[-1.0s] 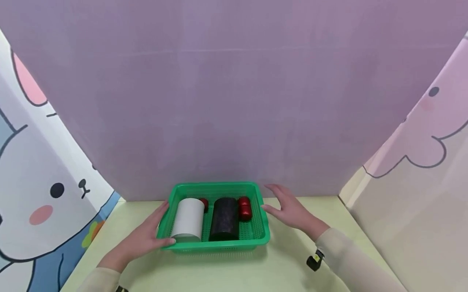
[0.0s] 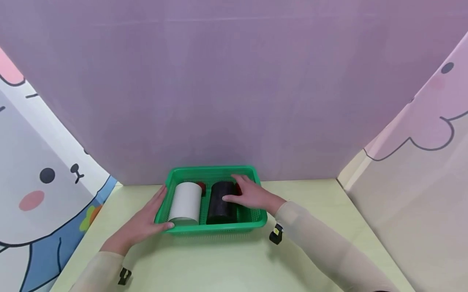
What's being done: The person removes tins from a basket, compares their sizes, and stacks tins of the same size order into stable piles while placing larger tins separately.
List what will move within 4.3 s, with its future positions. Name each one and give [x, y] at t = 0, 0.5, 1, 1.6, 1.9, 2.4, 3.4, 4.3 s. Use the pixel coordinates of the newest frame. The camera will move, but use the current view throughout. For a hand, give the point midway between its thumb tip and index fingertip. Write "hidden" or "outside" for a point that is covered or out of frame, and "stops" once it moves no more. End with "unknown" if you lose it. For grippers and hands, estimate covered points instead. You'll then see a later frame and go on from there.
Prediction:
large black tin: [222, 203] [222, 203] [220, 202] [215, 202] [214, 202] [212, 202] [219, 196] [261, 177]
right hand: [226, 186] [221, 190] [218, 193] [212, 194] [210, 193] [211, 193] [219, 187] [264, 175]

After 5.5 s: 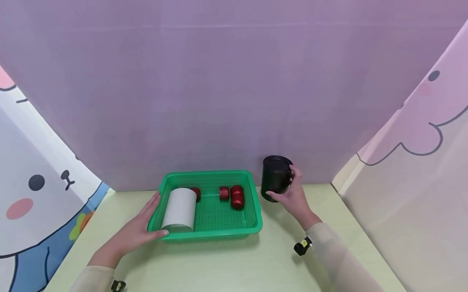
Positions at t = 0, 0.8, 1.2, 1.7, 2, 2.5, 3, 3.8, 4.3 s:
large black tin: [276, 178] [272, 184] [271, 185] stops
right hand: [278, 180] [273, 184] [272, 184] [272, 185] [272, 185] [273, 184] [277, 182] [275, 178] [251, 176]

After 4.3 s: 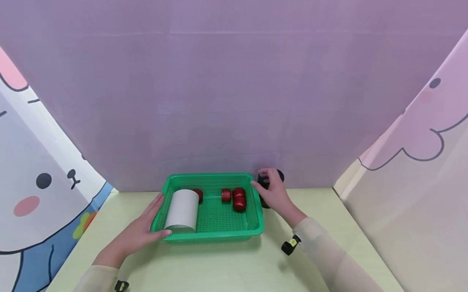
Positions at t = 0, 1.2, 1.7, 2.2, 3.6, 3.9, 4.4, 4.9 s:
right hand: [253, 178] [196, 189] [189, 199] [185, 202] [179, 202] [180, 200] [176, 198] [172, 200]

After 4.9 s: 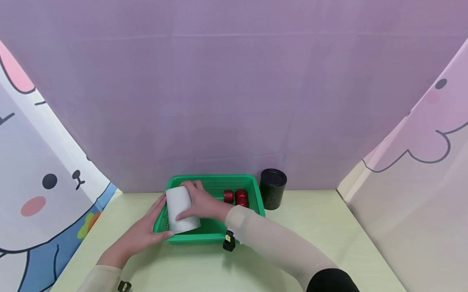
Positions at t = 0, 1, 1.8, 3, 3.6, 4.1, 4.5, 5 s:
large white tin: [183, 209] [183, 210] [184, 210] [217, 192] [236, 189] [256, 188] [274, 185] [285, 186]
right hand: [175, 201] [176, 203] [180, 203] [218, 186] [239, 186] [258, 187] [278, 185] [289, 187]

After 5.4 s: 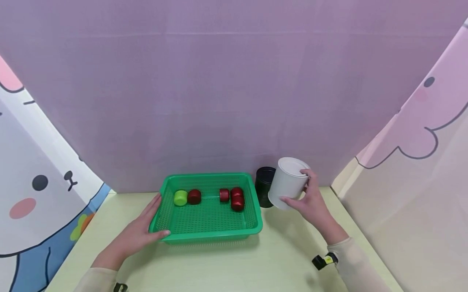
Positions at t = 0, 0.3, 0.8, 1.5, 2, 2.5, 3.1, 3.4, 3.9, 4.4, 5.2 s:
large white tin: [288, 183] [292, 183] [298, 181] [298, 181] [295, 183] [293, 185] stops

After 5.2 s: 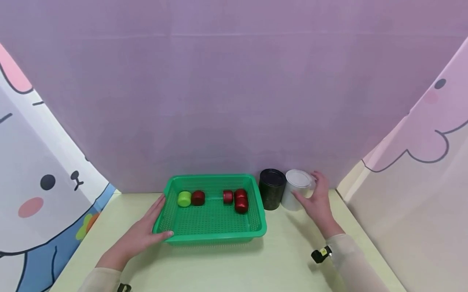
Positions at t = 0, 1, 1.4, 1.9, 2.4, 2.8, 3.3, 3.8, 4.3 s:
right hand: [301, 183] [245, 196] [238, 203] [236, 204] [238, 207] [238, 208] [239, 211] [236, 210] [234, 204]

